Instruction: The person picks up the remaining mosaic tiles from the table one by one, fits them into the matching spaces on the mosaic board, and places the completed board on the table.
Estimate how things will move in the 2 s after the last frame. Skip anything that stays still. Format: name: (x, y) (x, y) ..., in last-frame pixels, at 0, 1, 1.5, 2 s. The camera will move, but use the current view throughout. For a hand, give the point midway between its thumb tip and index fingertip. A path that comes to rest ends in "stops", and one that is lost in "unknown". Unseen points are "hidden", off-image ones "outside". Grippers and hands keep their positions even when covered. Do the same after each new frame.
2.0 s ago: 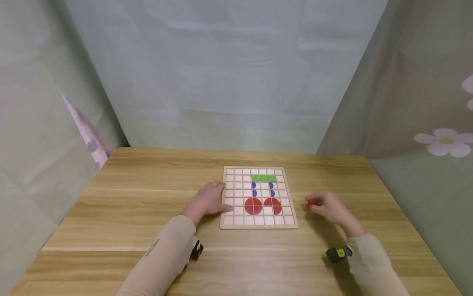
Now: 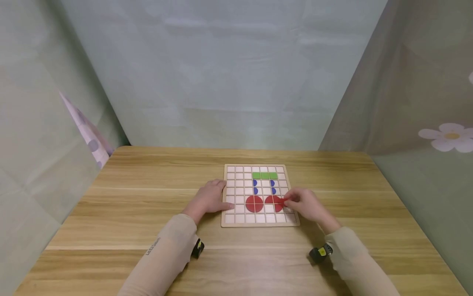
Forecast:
red quarter-circle mosaic tile: (283, 201) (277, 203) (272, 203) hidden
right hand: (276, 202) (268, 204) (262, 207) unknown

